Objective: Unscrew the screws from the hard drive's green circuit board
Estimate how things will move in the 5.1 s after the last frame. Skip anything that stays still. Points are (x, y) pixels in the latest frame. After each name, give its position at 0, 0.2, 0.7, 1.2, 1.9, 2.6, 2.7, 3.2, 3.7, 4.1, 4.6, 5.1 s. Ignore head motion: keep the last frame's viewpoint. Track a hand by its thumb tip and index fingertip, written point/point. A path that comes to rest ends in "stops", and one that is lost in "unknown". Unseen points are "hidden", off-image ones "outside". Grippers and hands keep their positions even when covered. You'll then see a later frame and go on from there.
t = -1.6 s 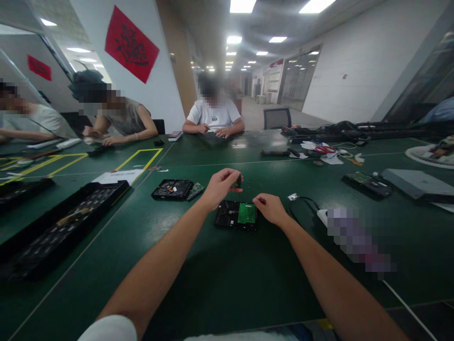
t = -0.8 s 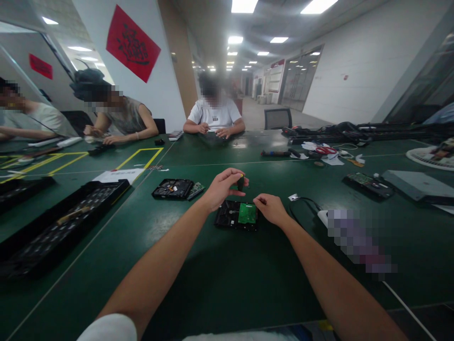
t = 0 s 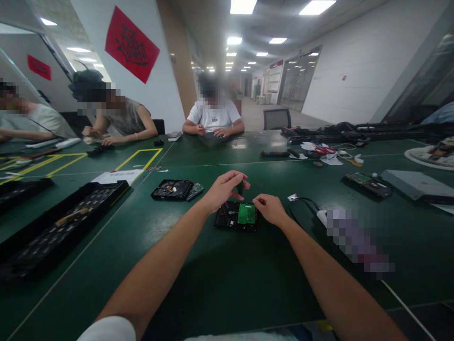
left hand: (243, 175)/(247, 179) (242, 174)/(246, 178) (245, 177)/(248, 178) (239, 173)/(243, 174) (236, 170)/(241, 173) (243, 176)/(244, 178) (241, 175)/(245, 175) (244, 178)/(239, 175) (241, 175)/(241, 175) (246, 179)/(242, 175) (246, 180)/(237, 180) (242, 175)/(246, 174)

